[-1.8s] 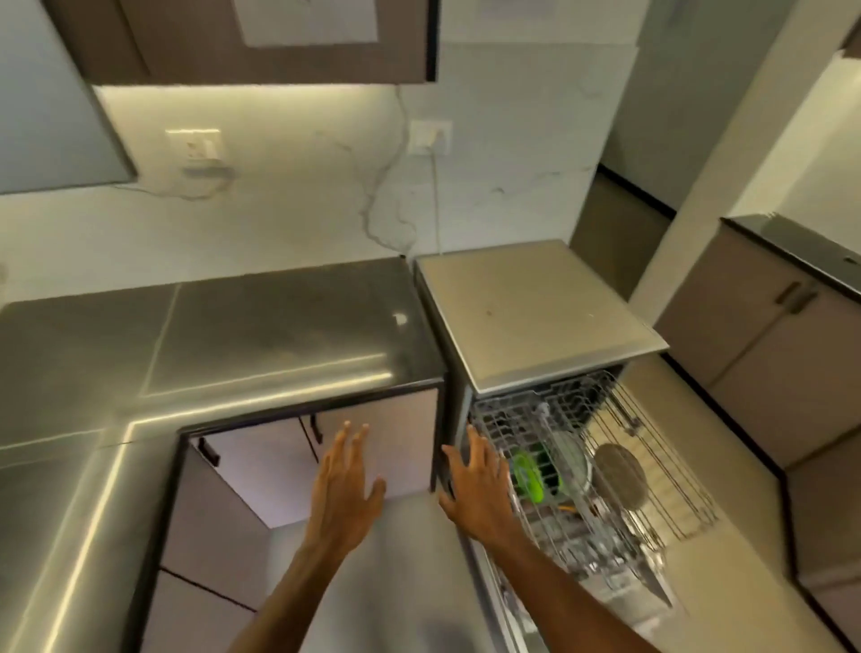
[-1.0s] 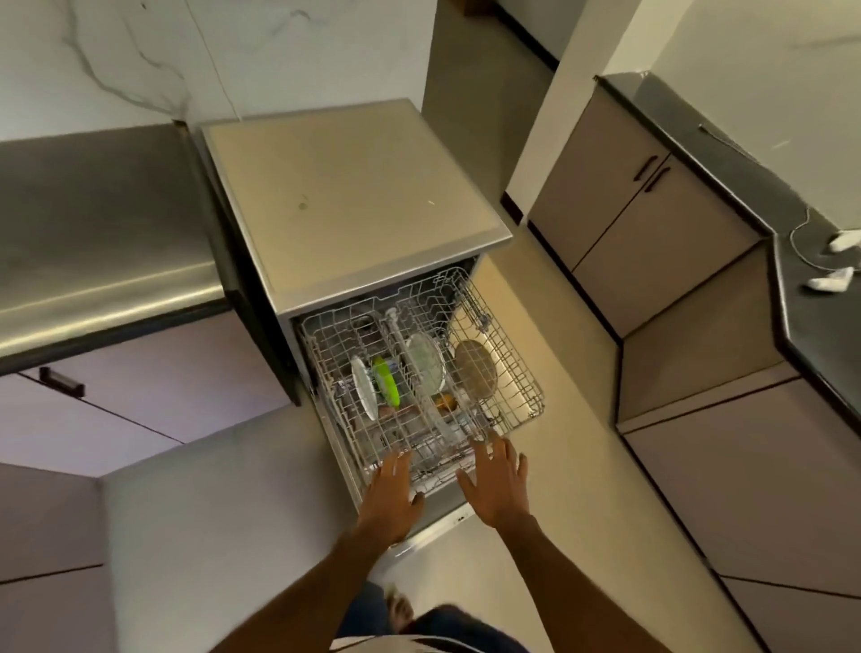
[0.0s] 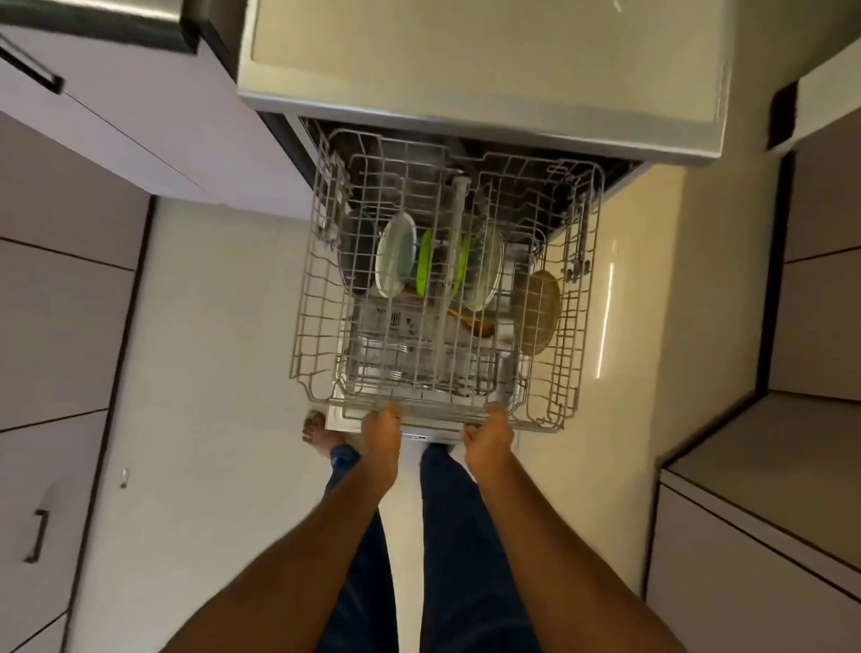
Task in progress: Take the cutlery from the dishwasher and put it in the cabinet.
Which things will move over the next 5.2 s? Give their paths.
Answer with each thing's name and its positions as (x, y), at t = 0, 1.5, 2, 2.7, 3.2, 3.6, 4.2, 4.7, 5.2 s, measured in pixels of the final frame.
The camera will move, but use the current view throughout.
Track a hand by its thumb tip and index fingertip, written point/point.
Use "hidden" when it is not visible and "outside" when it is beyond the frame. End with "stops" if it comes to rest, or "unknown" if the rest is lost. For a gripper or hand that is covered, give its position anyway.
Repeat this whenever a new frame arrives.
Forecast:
upper dishwasher rack: (447, 289) (461, 167) (459, 151) (458, 155) (458, 155) (458, 155) (458, 155) hidden hidden
brown speckled plate: (537, 312) (537, 312) (537, 312) (537, 312) (537, 312) (536, 307) (541, 263) (531, 261) (532, 270)
left hand: (399, 416)/(405, 419) (409, 173)/(427, 170) (411, 169)/(423, 160) (417, 177)/(416, 166) (431, 325)/(435, 313) (401, 344)/(403, 340) (396, 357)/(397, 353) (384, 362)/(385, 356) (387, 366)/(388, 354)
right hand: (487, 401)/(480, 406) (517, 185)/(509, 185) (510, 183)/(502, 181) (508, 198)/(506, 181) (510, 304)/(525, 290) (544, 321)/(550, 320) (558, 251)/(562, 250) (549, 252)/(551, 251) (544, 274)/(562, 264)

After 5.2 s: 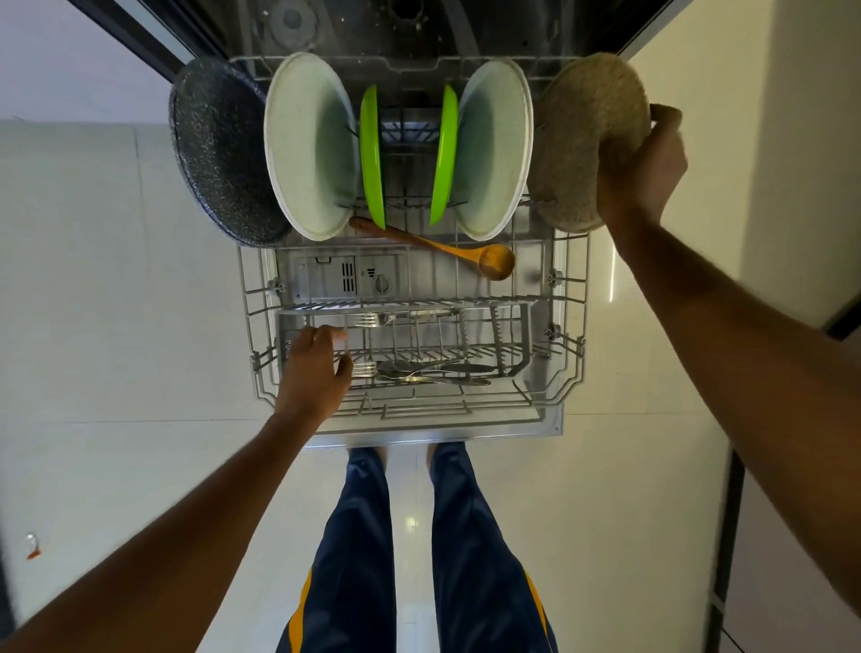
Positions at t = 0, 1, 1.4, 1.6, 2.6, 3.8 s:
metal fork: (390, 370) hidden hidden hidden (323, 345) (298, 341)
small metal spoon: (414, 374) hidden hidden hidden (343, 341) (323, 341)
left hand: (345, 361)/(342, 340) (420, 390)/(407, 362) (417, 386)/(408, 358) (418, 385)/(414, 364) (351, 351)/(371, 346) (340, 354)/(350, 347)
right hand: (618, 142)/(652, 114) (448, 389)/(448, 368) (446, 386)/(445, 362) (444, 386)/(444, 363) (392, 348)/(394, 363) (396, 350)/(403, 332)

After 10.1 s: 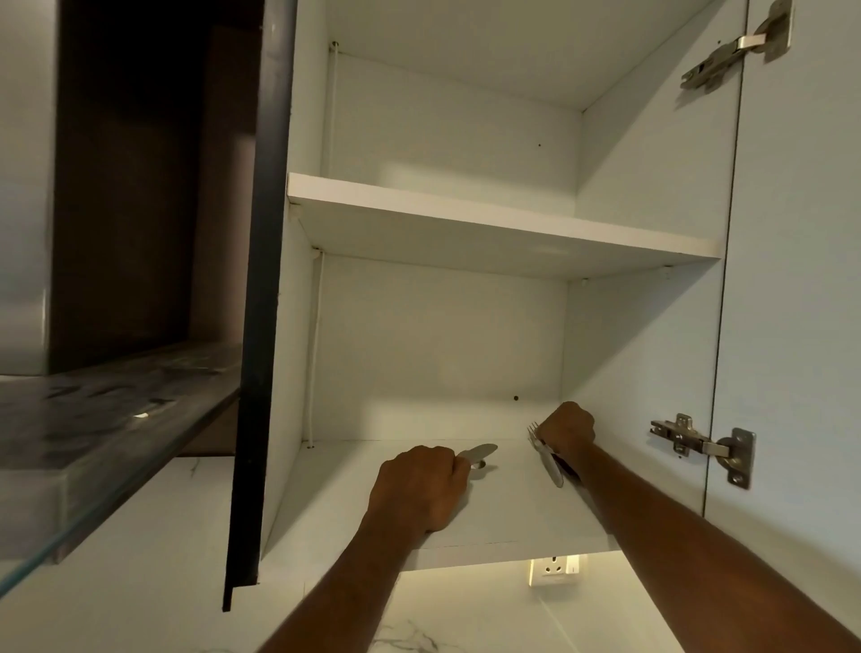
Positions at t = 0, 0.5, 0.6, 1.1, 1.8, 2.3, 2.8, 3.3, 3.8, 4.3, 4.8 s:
metal fork: (552, 447) (563, 460) (567, 464) hidden hidden (571, 461) (561, 452) hidden hidden hidden hidden
table knife: (476, 455) (451, 423) (454, 415) (520, 390) (503, 469) stops
table knife: (476, 455) (449, 421) (449, 412) (470, 418) (450, 444) (455, 448) (457, 448) (451, 439) (490, 404) (515, 464) (522, 482)
small metal spoon: hidden (437, 411) (433, 408) (453, 413) hidden hidden hidden hidden (448, 424) (431, 445) (427, 432)
left hand: (456, 456)/(441, 480) (436, 435)/(426, 440) (434, 439)/(425, 440) (448, 424)/(437, 441) (433, 443)/(422, 457) (436, 452)/(427, 462) (440, 453)/(430, 463) (437, 438)/(430, 454) (437, 432)/(433, 441) (422, 447)/(423, 461) (403, 456)/(423, 461)
right hand: (546, 437)/(553, 433) (466, 404)/(456, 438) (447, 427)/(438, 449) (539, 376)/(530, 377) (483, 446)/(511, 447) (558, 457)/(579, 452) (548, 459)/(571, 456) (506, 423)/(517, 443) (505, 391)/(497, 388) (486, 436)/(517, 451) (461, 405)/(470, 434)

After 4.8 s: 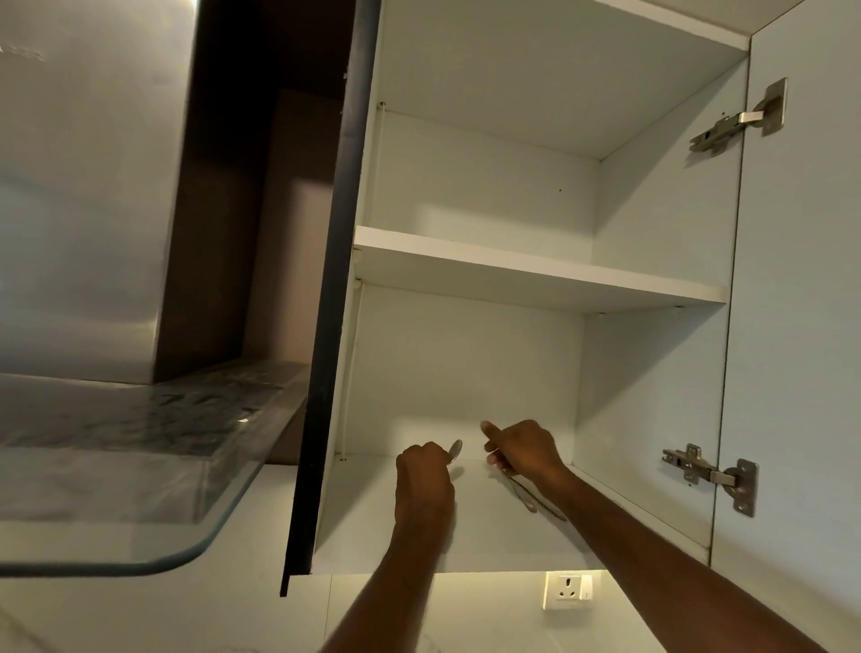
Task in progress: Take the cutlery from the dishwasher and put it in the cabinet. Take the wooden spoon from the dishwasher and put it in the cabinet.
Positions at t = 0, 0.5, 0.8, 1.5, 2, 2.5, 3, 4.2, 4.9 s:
small metal spoon: (455, 450) (503, 461) (487, 486) hidden hidden (496, 499) stops
left hand: (431, 471)/(449, 476) (495, 484)/(500, 482) (494, 500)/(494, 494) (510, 503)/(519, 495) (499, 504)/(483, 479) (471, 601)/(461, 551) unknown
right hand: (484, 427)/(492, 454) (498, 439)/(495, 450) (475, 464)/(491, 476) (546, 494)/(541, 503) (558, 480)/(555, 481) (593, 581)/(594, 532) unknown

